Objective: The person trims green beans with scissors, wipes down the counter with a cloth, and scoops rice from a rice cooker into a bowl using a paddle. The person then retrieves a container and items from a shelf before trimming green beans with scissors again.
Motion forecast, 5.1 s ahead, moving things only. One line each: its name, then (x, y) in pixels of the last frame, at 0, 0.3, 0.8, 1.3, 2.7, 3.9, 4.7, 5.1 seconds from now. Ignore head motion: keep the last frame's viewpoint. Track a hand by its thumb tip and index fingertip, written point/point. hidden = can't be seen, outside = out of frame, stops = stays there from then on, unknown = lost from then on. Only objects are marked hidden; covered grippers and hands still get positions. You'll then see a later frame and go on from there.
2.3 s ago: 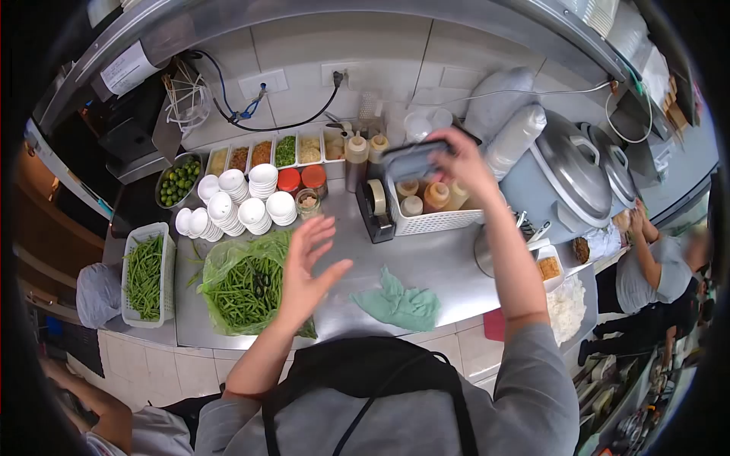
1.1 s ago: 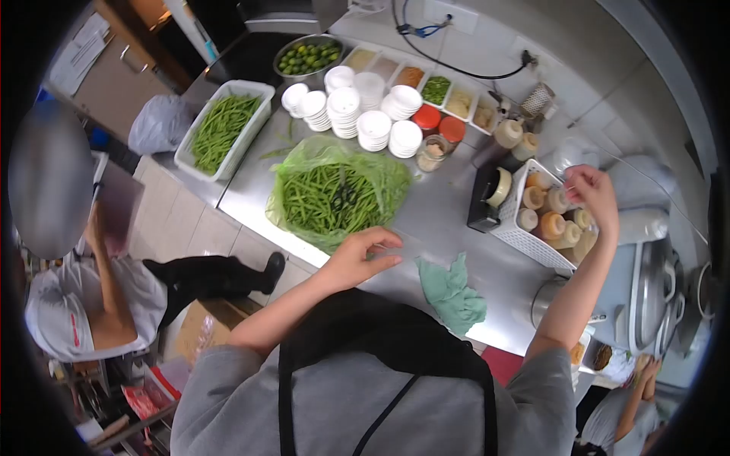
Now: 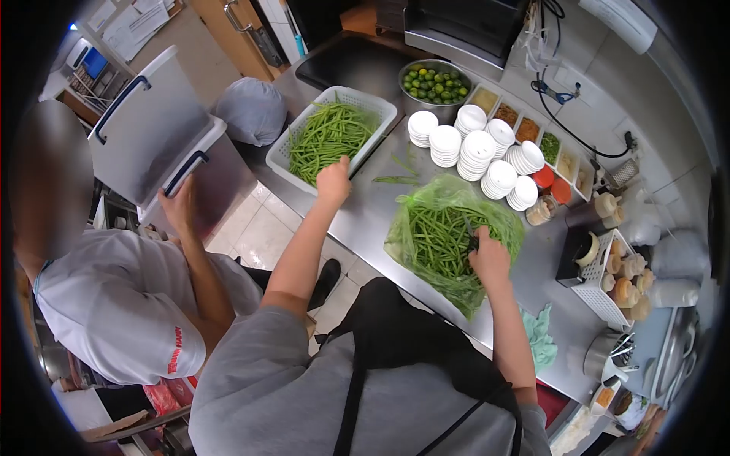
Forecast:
white plastic basket of green beans: (332, 139) (342, 157) (360, 197) (379, 222) (374, 211) stops
black-handled scissors: (472, 239) (507, 246) (518, 275) (541, 283) (531, 265) (524, 276) (526, 297) (525, 297)
left hand: (343, 178)/(341, 166) (350, 195)/(353, 183) (371, 241)/(375, 233) (389, 267)/(392, 260) (469, 263)/(473, 246) (463, 244)/(470, 234) (458, 238)/(460, 236) (430, 252)/(433, 243)
right hand: (479, 253)/(482, 236) (511, 262)/(518, 243) (505, 270)/(524, 263) (528, 284)/(537, 279) (521, 271)/(532, 262) (511, 278)/(523, 266) (517, 294)/(526, 291) (517, 294)/(525, 292)

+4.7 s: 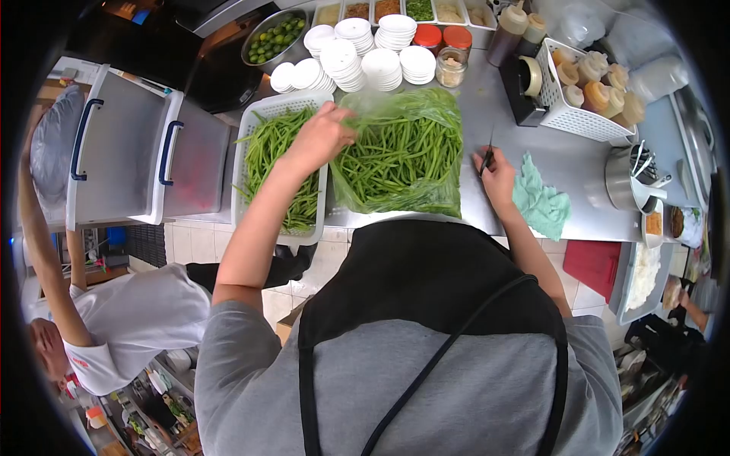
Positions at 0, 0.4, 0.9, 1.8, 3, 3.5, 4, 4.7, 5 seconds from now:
handful of green beans: hidden hidden hidden (393, 158) (391, 156) (370, 128) (378, 134) (369, 142) (363, 127)
left hand: (349, 136)/(352, 134) (350, 167)/(348, 159) (344, 125)/(352, 139) (398, 162)/(400, 154) (397, 162)/(389, 153) (378, 131)/(380, 131) (393, 141)/(381, 132) (381, 149)/(368, 143) (380, 126)/(359, 132)

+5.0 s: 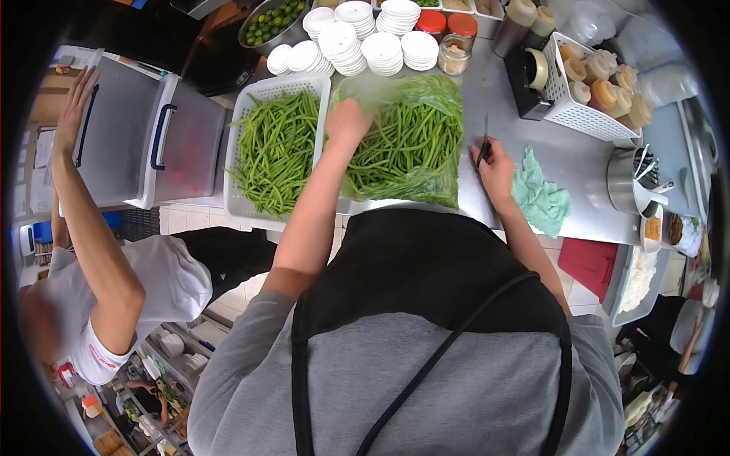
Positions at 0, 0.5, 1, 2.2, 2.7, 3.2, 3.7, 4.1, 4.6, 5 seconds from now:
black-handled scissors: (485, 145) (484, 146) (484, 147) (484, 146) (483, 146) (484, 146) (392, 117) (405, 102) (381, 138) (404, 87)
handful of green beans: (360, 112) (354, 107) (375, 116) (362, 122) (348, 110) (359, 109) (321, 123) (310, 133) (314, 120) (328, 132)
left hand: (378, 111)/(356, 117) (365, 101)/(366, 111) (395, 118)/(385, 116) (376, 132)/(359, 122) (367, 103)/(365, 113) (377, 96)/(369, 109) (313, 99)/(318, 96) (298, 107)/(307, 99) (292, 93)/(300, 90) (324, 104)/(338, 98)
right hand: (473, 150)/(484, 141) (473, 149)/(485, 142) (474, 148)/(484, 141) (473, 149)/(484, 141) (473, 150)/(484, 142) (473, 151)/(484, 142) (399, 117)/(389, 100) (420, 113)/(403, 94) (376, 144)/(377, 128) (376, 108)/(388, 90)

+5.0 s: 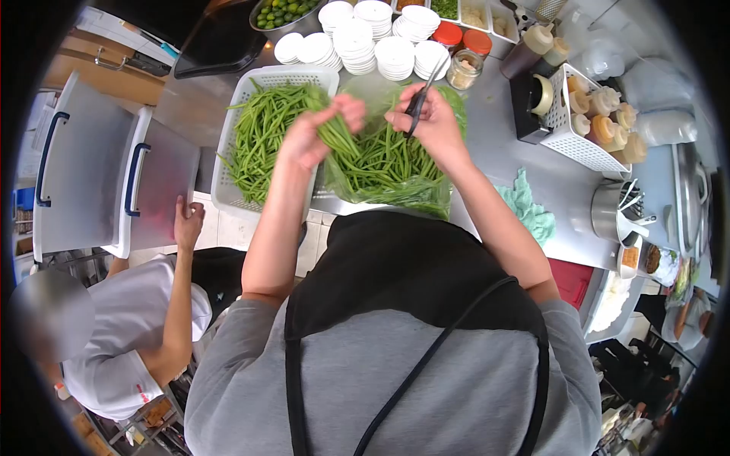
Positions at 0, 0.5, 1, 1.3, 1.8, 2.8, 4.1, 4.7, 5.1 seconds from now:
black-handled scissors: (420, 98) (446, 170) (423, 185) (422, 190) (421, 186) (411, 183) (413, 182) stops
handful of green beans: (334, 130) (370, 147) (364, 166) (365, 165) (366, 167) (370, 165) (372, 163) stops
left hand: (334, 101)/(348, 97) (392, 132)/(395, 139) (390, 156)/(387, 159) (393, 156)/(391, 159) (393, 160)/(391, 161) (399, 156)/(396, 159) (395, 160)/(394, 161) (389, 165)/(384, 166) (389, 168)/(382, 169)
right hand: (389, 114)/(404, 98) (430, 178)/(431, 173) (408, 198)/(420, 201) (407, 202)/(419, 205) (406, 198)/(408, 198) (400, 204)/(407, 200) (403, 202)/(410, 199) stops

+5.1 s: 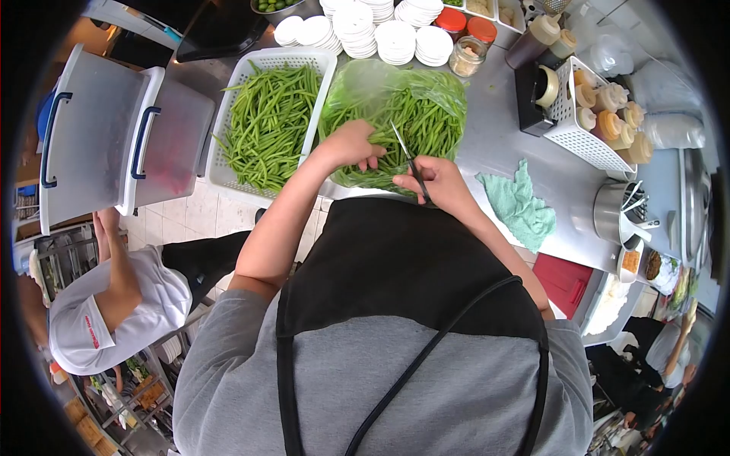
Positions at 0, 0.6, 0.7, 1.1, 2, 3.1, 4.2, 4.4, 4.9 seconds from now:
black-handled scissors: (411, 163) (411, 166) (413, 168) (410, 156) (419, 149) (422, 153) (409, 164) (415, 161) (423, 158)
handful of green beans: (370, 144) (370, 141) (371, 140) (361, 114) (358, 108) (362, 115) stops
left hand: (383, 152)/(377, 153) (382, 146)/(375, 147) (382, 146)/(376, 146) (355, 94)/(361, 90) (360, 101)/(350, 89) (358, 105)/(344, 98) (361, 104)/(351, 96) stops
right hand: (397, 182)/(403, 182) (397, 182)/(408, 188) (398, 181)/(411, 188) (394, 185)/(411, 181) (402, 169)/(413, 173) (405, 164)/(414, 175) (395, 185)/(407, 185) (398, 180)/(410, 186) (402, 174)/(419, 184)

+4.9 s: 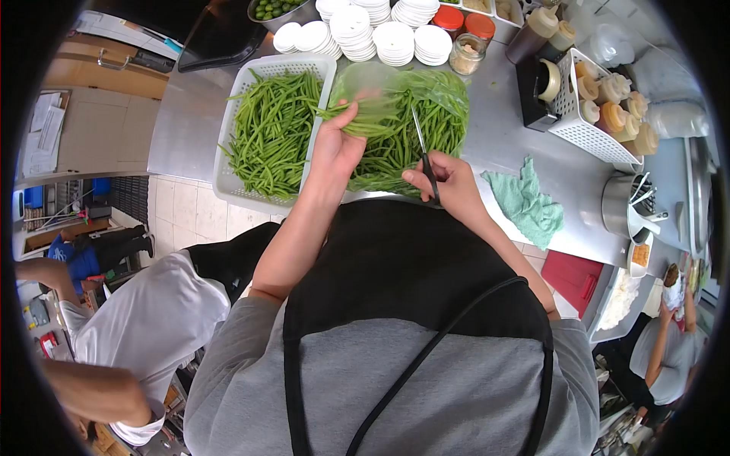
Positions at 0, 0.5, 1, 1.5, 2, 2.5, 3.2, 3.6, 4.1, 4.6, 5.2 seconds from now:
black-handled scissors: (425, 160) (414, 163) (416, 164) (417, 164) (416, 161) (415, 161) (416, 150) (399, 115) (392, 125) stops
handful of green beans: (362, 119) (361, 119) (362, 118) (365, 120) (361, 115) (360, 114) (319, 138) (308, 197) (289, 220) (253, 105) hidden
mint green cloth: (526, 204) (526, 204) (526, 204) (526, 204) (526, 204) (526, 204) (526, 204) (526, 204) (526, 204) (515, 203) (553, 248)
left hand: (357, 104)/(348, 97) (355, 102)/(351, 97) (365, 104)/(360, 98) (368, 107)/(361, 102) (349, 100)/(343, 95) (351, 99)/(344, 93) (293, 134)/(287, 132) (278, 188)/(285, 180) (261, 207)/(268, 204) (260, 90)/(265, 89) (550, 238)/(558, 217)
right hand: (405, 176)/(423, 185) (398, 182)/(418, 187) (400, 180)/(410, 186) (400, 181)/(421, 188) (400, 184)/(415, 184) (396, 183)/(407, 185) (397, 173)/(405, 171) (421, 126)/(410, 111) (426, 121)/(430, 111) (525, 218)/(531, 212) (556, 250)/(567, 238)

